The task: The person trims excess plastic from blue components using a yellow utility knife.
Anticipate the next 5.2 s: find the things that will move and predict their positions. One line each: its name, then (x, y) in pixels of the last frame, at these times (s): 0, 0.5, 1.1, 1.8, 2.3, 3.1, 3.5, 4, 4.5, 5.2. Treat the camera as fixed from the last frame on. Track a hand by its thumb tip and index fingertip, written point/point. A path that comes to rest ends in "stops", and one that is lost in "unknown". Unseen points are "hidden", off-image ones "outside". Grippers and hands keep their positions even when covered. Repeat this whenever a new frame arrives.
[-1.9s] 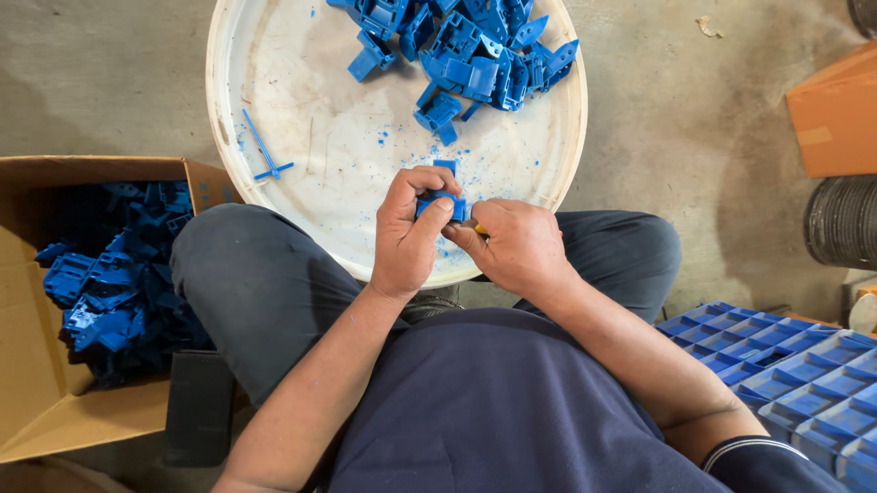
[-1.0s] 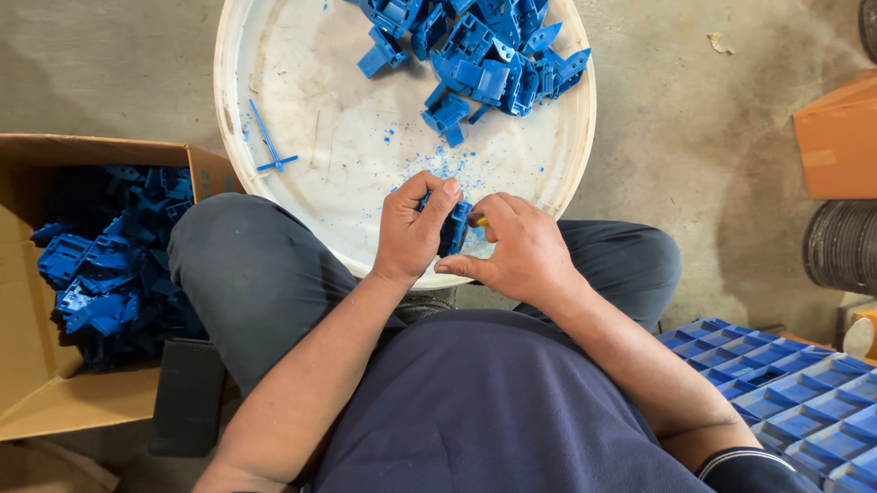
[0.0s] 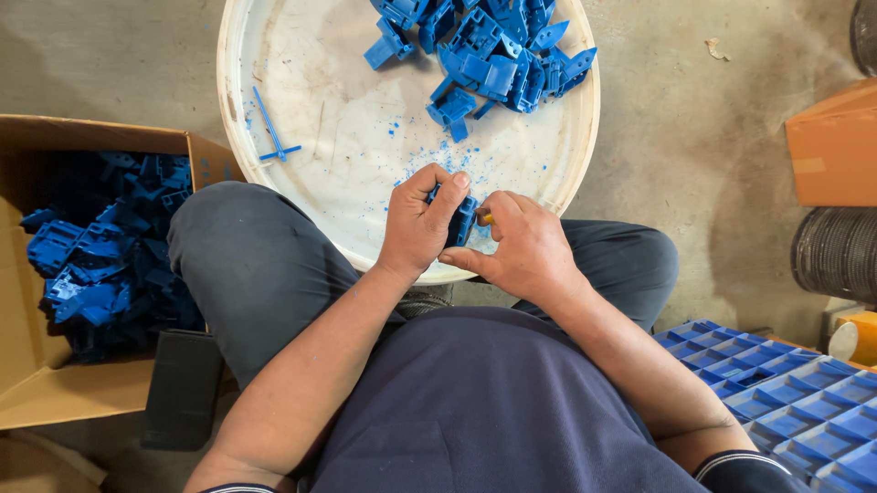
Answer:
blue plastic component: (459, 220) (459, 223) (458, 221) (460, 217) (461, 216) (461, 213) (459, 211) (447, 189) (453, 189) (444, 186)
yellow utility knife: (485, 218) (485, 219) (485, 220) (480, 223) (483, 221) (479, 223) (477, 232) (478, 241) (488, 210) (482, 198)
left hand: (464, 179)/(457, 203) (466, 178)/(454, 204) (463, 175)/(453, 201) (462, 171)/(455, 199) (462, 169)/(455, 199) (462, 168)/(455, 199) (457, 164)/(450, 194) (425, 147)/(428, 166) (425, 157)/(433, 160) (411, 143)/(429, 154)
right hand: (445, 263)/(484, 218) (443, 268)/(485, 222) (440, 259)/(484, 225) (439, 255)/(483, 224) (438, 255)/(483, 224) (437, 251)/(482, 225) (439, 252)/(481, 232) (444, 244)/(481, 244) (454, 218)/(487, 215) (502, 194)/(497, 194)

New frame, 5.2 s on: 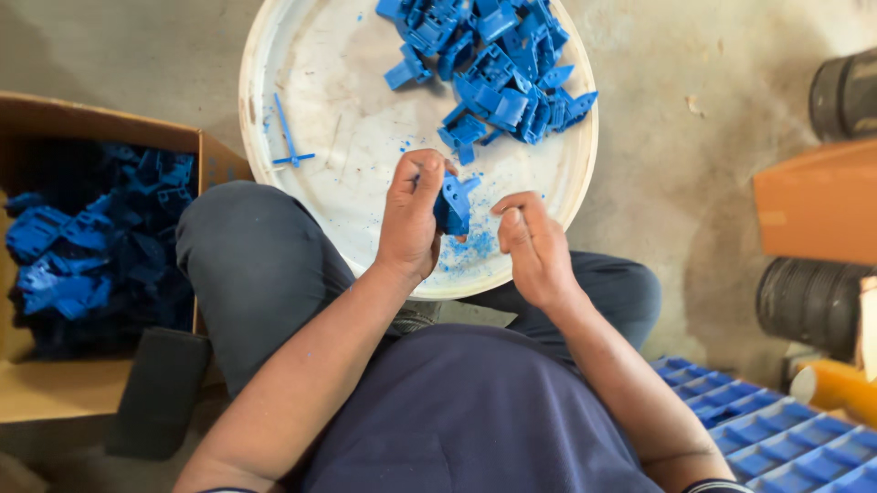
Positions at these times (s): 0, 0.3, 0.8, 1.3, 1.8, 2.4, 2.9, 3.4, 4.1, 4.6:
blue plastic component: (452, 204) (453, 219) (459, 223) (455, 224) (467, 232) (456, 215) stops
yellow utility knife: (485, 219) (484, 213) (498, 196) (499, 213) (500, 229) (496, 233) (483, 232) (482, 233) (474, 237) (477, 238)
left hand: (427, 161)/(441, 174) (447, 169)/(447, 193) (460, 176)/(454, 200) (453, 172)/(447, 198) (478, 187)/(469, 213) (462, 171)/(450, 196) (460, 172)/(445, 198) (461, 172)/(445, 200) (469, 178)/(442, 204) (470, 182)/(443, 208)
right hand: (504, 216)/(498, 217) (485, 209)/(495, 208) (494, 194)/(503, 194) (470, 240)/(478, 239) (467, 245)/(489, 217) (460, 256)/(480, 223) (448, 253)/(478, 230) (448, 252)/(477, 230) (447, 252)/(476, 242) (442, 262)/(475, 236)

